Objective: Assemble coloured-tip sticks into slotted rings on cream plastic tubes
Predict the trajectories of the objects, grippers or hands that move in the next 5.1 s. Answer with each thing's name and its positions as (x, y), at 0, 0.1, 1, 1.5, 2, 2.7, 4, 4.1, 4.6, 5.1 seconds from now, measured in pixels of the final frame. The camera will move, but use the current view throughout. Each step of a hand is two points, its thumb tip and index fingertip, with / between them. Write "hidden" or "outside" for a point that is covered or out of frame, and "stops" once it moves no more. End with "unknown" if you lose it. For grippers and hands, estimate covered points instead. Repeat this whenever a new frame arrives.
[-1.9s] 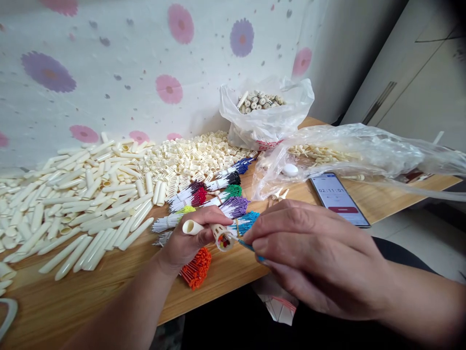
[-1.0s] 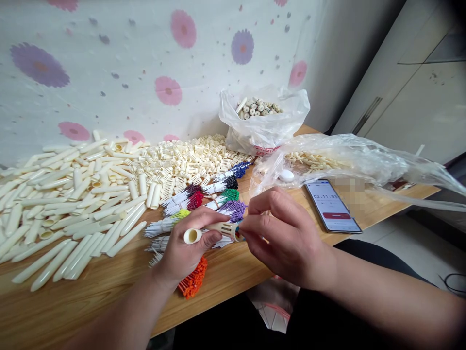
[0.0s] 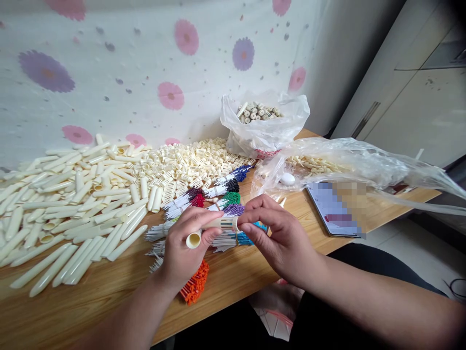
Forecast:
cream slotted ring piece: (229, 225) (228, 225) (211, 227) (217, 236) (219, 239) (222, 240) (216, 235) (219, 229) (205, 203) (216, 205)
cream plastic tube: (194, 240) (193, 240) (190, 230) (195, 233) (196, 235) (193, 234) (191, 233) (191, 231) (193, 223) (198, 223)
metal tweezers: hidden hidden (271, 228) (317, 258) (290, 260) (294, 252) (289, 258) (304, 250) (281, 232) hidden
left hand: (220, 227)/(226, 214) (219, 227)/(225, 214) (205, 230)/(218, 225) (212, 237)/(224, 236) (213, 240)/(222, 242) (215, 243)/(224, 234) (216, 237)/(221, 226) (213, 231)/(219, 223) (204, 213)/(211, 213) (212, 210)/(214, 210)
right hand: (242, 223)/(236, 231) (243, 226)/(236, 231) (283, 215)/(279, 225) (285, 259)/(275, 262) (267, 258)/(256, 272) (268, 253)/(261, 259) (264, 255)/(255, 273) (280, 243)/(273, 260) (279, 228)/(281, 234) (241, 211)/(243, 216)

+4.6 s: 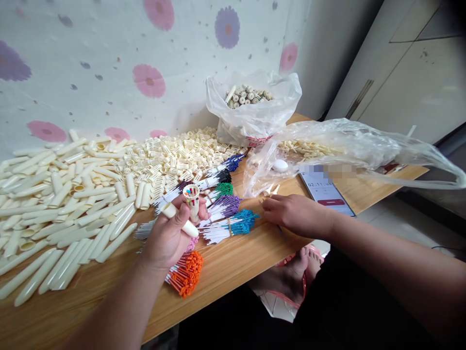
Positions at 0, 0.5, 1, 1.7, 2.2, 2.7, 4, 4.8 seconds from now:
cream slotted ring piece: (191, 196) (205, 197) (207, 197) (216, 208) (199, 201) (205, 224) (218, 218) (216, 204)
cream plastic tube: (178, 219) (187, 218) (187, 218) (198, 228) (186, 220) (187, 227) (181, 234) (182, 222)
metal tweezers: (275, 220) hidden hidden hidden hidden (270, 211) stops
purple-tipped stick: hidden hidden hidden (223, 220) (219, 211) hidden (224, 219) hidden
left hand: (190, 207)/(200, 207) (201, 203)/(203, 204) (204, 204)/(205, 202) (224, 231)/(218, 232) (214, 221)/(210, 225) (213, 221)/(217, 217) (212, 223)/(218, 204) (205, 208)/(207, 198)
right hand: (273, 216)/(275, 222) (233, 202)/(236, 207) (232, 200)/(231, 203) (230, 225)/(228, 227) (226, 214)/(224, 213) unknown

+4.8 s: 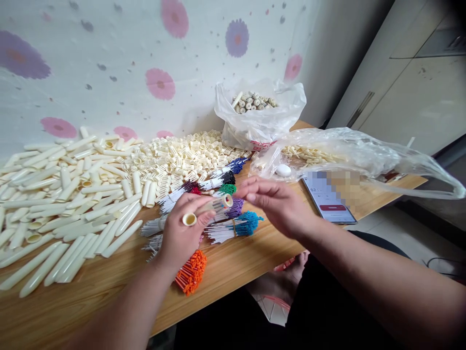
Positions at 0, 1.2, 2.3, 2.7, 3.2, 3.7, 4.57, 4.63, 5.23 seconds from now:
cream slotted ring piece: (223, 203) (225, 207) (205, 214) (206, 228) (213, 231) (215, 228) (217, 216) (217, 216) (217, 206)
cream plastic tube: (189, 220) (193, 218) (176, 214) (178, 222) (182, 222) stops
green-tipped stick: hidden (226, 221) (276, 193) (217, 242) (220, 239) (222, 232) (224, 217) (224, 217) hidden
left hand: (212, 207)/(213, 198) (216, 217)/(220, 214) (200, 226)/(210, 220) (207, 227)/(211, 229) (208, 232)/(215, 227) (209, 231)/(217, 221) (212, 220)/(218, 211) (212, 218)/(219, 209) (210, 210)/(211, 198)
right hand: (245, 195)/(236, 196) (245, 203)/(243, 210) (301, 205)/(290, 193) (249, 261)/(231, 275) (237, 246)/(229, 254) (237, 239)/(227, 245) (232, 214)/(228, 223) (232, 212)/(229, 221) (228, 206)/(224, 213)

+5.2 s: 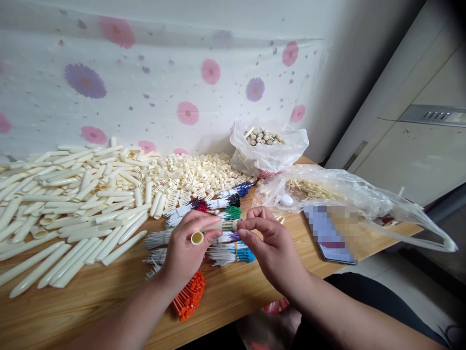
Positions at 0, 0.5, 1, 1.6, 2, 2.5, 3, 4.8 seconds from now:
cream slotted ring piece: (229, 226) (205, 203) (206, 202) (198, 200) (214, 197) (220, 203) (219, 201) (220, 247)
cream plastic tube: (197, 238) (187, 219) (187, 219) (182, 214) (192, 208) (196, 208) (196, 206) (195, 236)
black-tipped stick: hidden hidden hidden hidden hidden (229, 195) (229, 194) (283, 272)
left hand: (221, 229)/(224, 218) (203, 207)/(202, 203) (202, 208)/(202, 208) (198, 203)/(196, 201) (210, 202)/(209, 200) (217, 205)/(216, 202) (217, 206)/(215, 203) (220, 248)/(224, 238)
right hand: (239, 227)/(234, 233) (247, 197)/(241, 199) (232, 201)/(232, 202) (230, 200)/(228, 201) (228, 197)/(231, 196) (226, 191)/(227, 193) (229, 185)/(229, 192) (314, 293)/(298, 308)

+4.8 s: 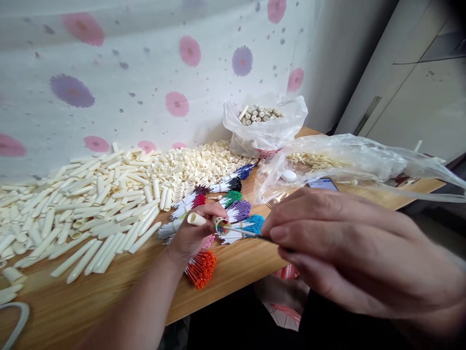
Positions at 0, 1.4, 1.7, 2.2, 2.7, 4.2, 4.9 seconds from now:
cream slotted ring piece: (221, 227) (230, 217) (230, 210) (226, 200) (207, 190) (204, 188) (227, 212)
cream plastic tube: (196, 220) (196, 222) (196, 222) (191, 213) (182, 208) (180, 205) (208, 223)
black-tipped stick: (255, 234) (237, 218) hidden hidden hidden hidden hidden
dark-blue-tipped stick: hidden hidden hidden hidden hidden (242, 168) (236, 215)
left hand: (220, 227)/(224, 218) (223, 216)/(226, 208) (220, 212)/(222, 204) (215, 204)/(216, 199) (201, 197)/(197, 192) (198, 194)/(196, 190) (221, 217)/(231, 222)
right hand: (287, 250)/(260, 261) (242, 217)/(238, 221) (242, 212)/(234, 212) (252, 183)/(248, 184) (235, 169)/(235, 166) (237, 156)/(237, 156) (240, 213)/(238, 210)

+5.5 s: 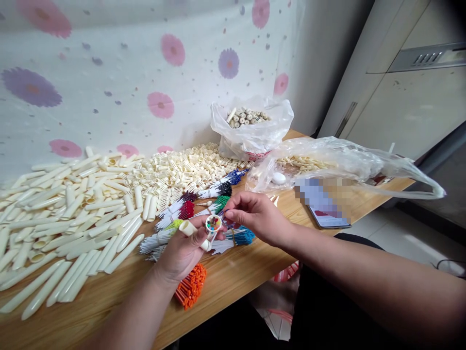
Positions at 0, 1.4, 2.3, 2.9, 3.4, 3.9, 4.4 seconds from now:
cream slotted ring piece: (213, 225) (220, 229) (213, 216) (212, 221) (215, 238) (215, 244) (222, 238)
cream plastic tube: (193, 233) (182, 234) (178, 227) (182, 227) (183, 234) (185, 237) (187, 238)
dark-blue-tipped stick: (225, 220) (226, 235) hidden hidden hidden hidden hidden
small cream plastic plug: hidden hidden hidden (274, 209) (244, 245) (228, 253) (232, 243)
left hand: (207, 230)/(218, 227) (214, 232)/(216, 220) (205, 223)/(205, 213) (207, 228)/(208, 216) (207, 240)/(213, 226) (211, 241)/(218, 231) (213, 240)/(222, 227)
right hand: (225, 213)/(227, 214) (236, 232)/(229, 239) (265, 185)/(260, 188) (279, 209)/(276, 214) (262, 267)/(261, 272) (237, 271)/(237, 271) (239, 252)/(240, 250)

